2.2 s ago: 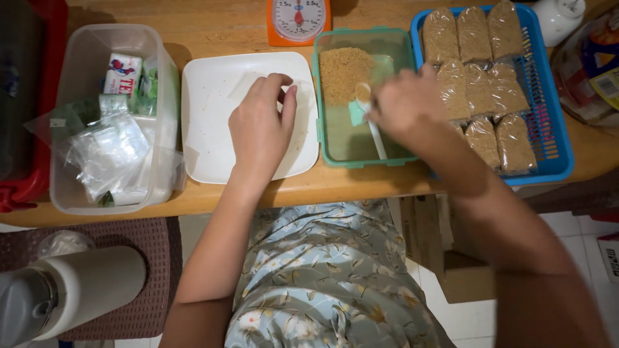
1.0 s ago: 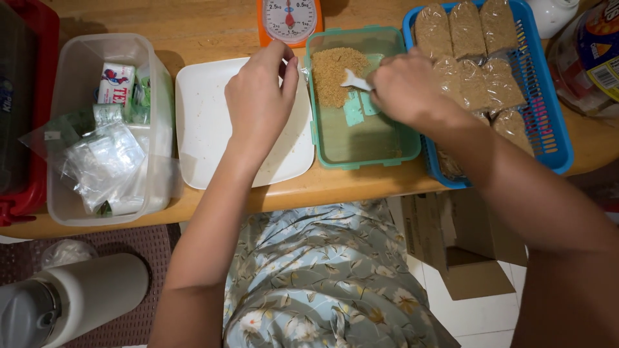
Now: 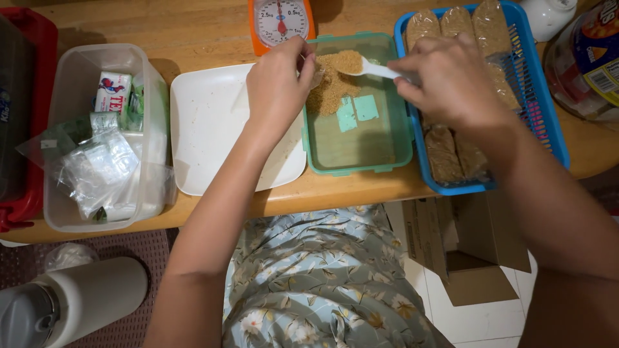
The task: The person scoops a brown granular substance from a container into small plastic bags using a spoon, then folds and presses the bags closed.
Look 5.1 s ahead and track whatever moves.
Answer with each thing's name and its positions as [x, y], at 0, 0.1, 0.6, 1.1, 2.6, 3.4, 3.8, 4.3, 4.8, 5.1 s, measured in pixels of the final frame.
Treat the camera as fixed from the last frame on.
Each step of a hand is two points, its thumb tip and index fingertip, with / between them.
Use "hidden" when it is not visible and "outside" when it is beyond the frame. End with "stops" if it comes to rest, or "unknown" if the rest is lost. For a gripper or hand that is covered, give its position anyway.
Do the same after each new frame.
white plastic spoon: [374, 70] [376, 68] [364, 72] [358, 74] [375, 87] [350, 101] [366, 87] [358, 84] [338, 76] [313, 66]
small clear plastic bag: [313, 75] [318, 74] [252, 95] [254, 92] [299, 73] [300, 78] [308, 79] [312, 81] [318, 79] [305, 75]
left hand: [308, 57]/[308, 63] [312, 56]/[310, 62] [321, 54]/[318, 59] [327, 54]/[322, 59] [287, 58]/[285, 66] [290, 62]/[286, 69] [303, 56]/[300, 65] [310, 59]/[309, 65] [316, 62]/[313, 66] [296, 51]/[286, 58]
right hand: [395, 79]/[389, 65] [399, 80]/[392, 63] [383, 83]/[378, 69] [374, 85]/[367, 75] [385, 92]/[393, 89] [360, 106]/[364, 108] [379, 96]/[379, 91] [374, 93]/[372, 83] [349, 78]/[358, 76] [328, 50]/[335, 57]

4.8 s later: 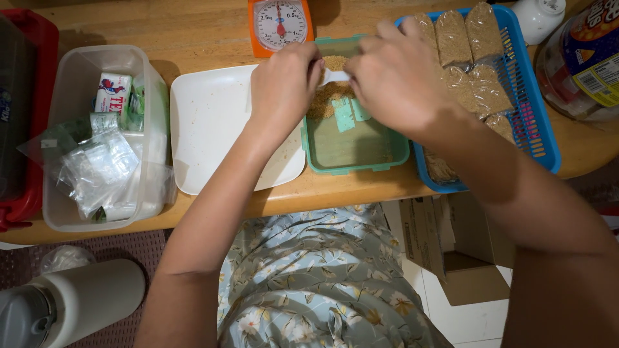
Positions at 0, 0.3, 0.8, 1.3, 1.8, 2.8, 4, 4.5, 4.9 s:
white plastic spoon: [338, 76] [314, 66] [367, 89] [344, 87] [357, 86] [337, 83] [371, 86] [344, 88] [359, 86]
small clear plastic bag: [317, 79] [305, 76] [303, 73] [303, 75] [308, 79] [309, 79] [302, 78] stops
left hand: [316, 63]/[313, 67] [296, 52]/[287, 59] [292, 52]/[290, 61] [294, 58]/[291, 67] [301, 60]/[299, 71] [306, 62]/[305, 70] [292, 61]/[289, 69] [294, 63]/[292, 71] [298, 63]/[297, 70]
right hand: [348, 79]/[357, 77] [328, 51]/[335, 58] [379, 88]/[384, 88] [381, 89]/[361, 89] [371, 93]/[371, 91] [358, 86]/[360, 88] [395, 88]/[391, 85] [355, 90]/[357, 89] [372, 94]/[372, 87]

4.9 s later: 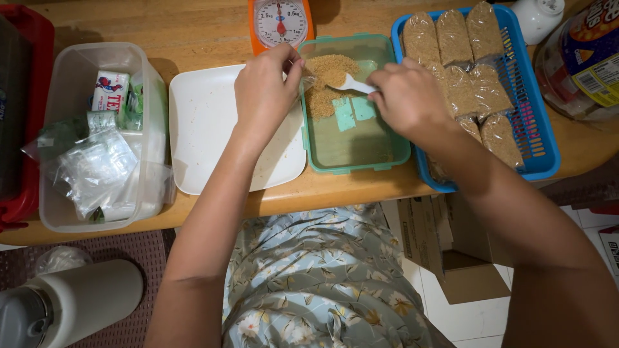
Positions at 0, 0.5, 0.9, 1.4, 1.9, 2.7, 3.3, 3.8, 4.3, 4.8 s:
white plastic spoon: [359, 86] [350, 90] [336, 83] [315, 75] [305, 70] [336, 102] [343, 98] [359, 84] [338, 87] [358, 91]
small clear plastic bag: [305, 81] [305, 85] [304, 84] [302, 84] [292, 86] [299, 86] [300, 88] [303, 89] [302, 90] [290, 91]
left hand: [298, 63]/[297, 70] [303, 63]/[299, 73] [303, 65]/[298, 72] [299, 64]/[297, 70] [283, 60]/[279, 68] [291, 68]/[289, 73] [293, 70]/[291, 77] [297, 67]/[297, 74] [299, 70]/[298, 76] [281, 62]/[277, 69]
right hand: [372, 94]/[372, 87] [366, 99]/[363, 89] [346, 90]/[354, 87] [336, 71]/[334, 72] [315, 52]/[327, 61] [348, 106]/[350, 103] [356, 108]/[360, 103] [372, 94]/[373, 83] [352, 96]/[358, 92] [315, 55]/[315, 68]

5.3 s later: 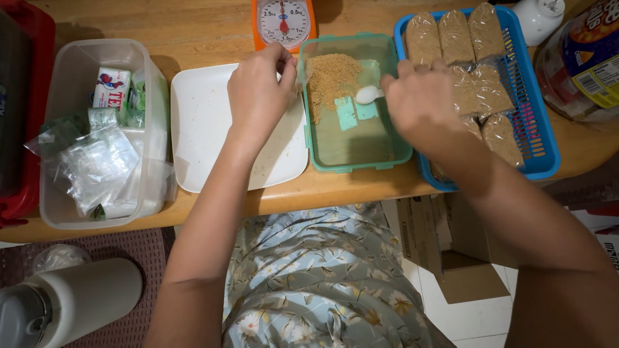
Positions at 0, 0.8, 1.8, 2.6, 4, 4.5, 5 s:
white plastic spoon: [376, 94] [342, 94] [347, 87] [315, 62] [343, 87] [361, 76] [326, 74]
left hand: [290, 61]/[288, 68] [291, 65]/[289, 73] [302, 65]/[303, 74] [286, 63]/[284, 72] [293, 68]/[292, 75] [298, 62]/[299, 70] [295, 63]/[294, 72]
right hand: [403, 96]/[395, 90] [355, 100]/[354, 96] [362, 95]/[362, 85] [323, 42]/[342, 53] [356, 90]/[354, 88] [376, 82]/[373, 73] [338, 74]/[344, 74]

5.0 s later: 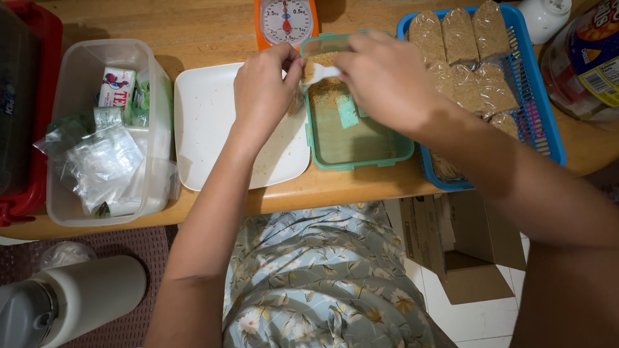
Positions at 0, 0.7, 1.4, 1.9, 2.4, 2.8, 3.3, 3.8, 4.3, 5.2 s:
white plastic spoon: [329, 72] [361, 58] [363, 101] stops
small clear plastic bag: [299, 91] [269, 66] [273, 67] [291, 13] outside outside outside outside [287, 62] [318, 89]
left hand: [298, 61]/[297, 70] [249, 25]/[249, 41] outside/[248, 10] [225, 52]/[175, 2] [240, 94]/[219, 67] [238, 98]/[223, 74] [242, 96]/[232, 78] [263, 98]/[223, 55] [261, 85]/[262, 80] [318, 88]/[310, 86]
right hand: [340, 72]/[347, 73] [376, 54]/[377, 52] [370, 107]/[368, 92] outside unknown

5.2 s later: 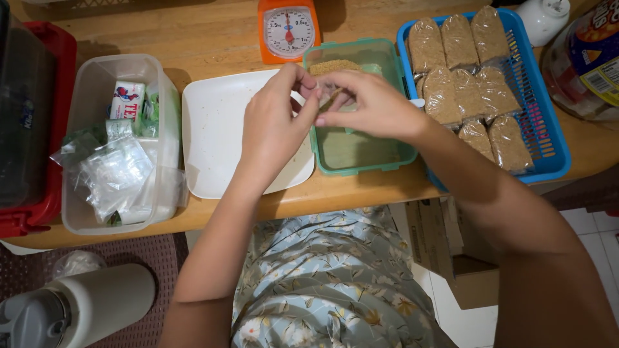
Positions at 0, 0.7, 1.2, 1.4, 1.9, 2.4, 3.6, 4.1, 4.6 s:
white plastic spoon: [415, 102] [415, 102] [365, 108] [363, 105] [346, 96] [352, 94] [326, 85] [373, 81] [362, 91]
small clear plastic bag: [317, 97] [277, 109] [290, 109] [292, 107] [297, 107] [302, 101] [320, 92] [287, 81] [241, 85]
left hand: [316, 95]/[309, 94] [326, 106]/[316, 111] [316, 100]/[311, 108] [317, 99]/[311, 96] [314, 96]/[313, 101] [317, 87]/[316, 93] [315, 77]/[311, 82] [272, 51]/[278, 57] [180, 4]/[182, 19]
right hand: [318, 121]/[311, 92] [335, 105]/[330, 97] [369, 108]/[370, 91] [373, 111]/[380, 107] [350, 108]/[371, 110] [360, 101]/[365, 100] [344, 69]/[348, 81] [384, 79]/[390, 74] [369, 101]/[367, 83]

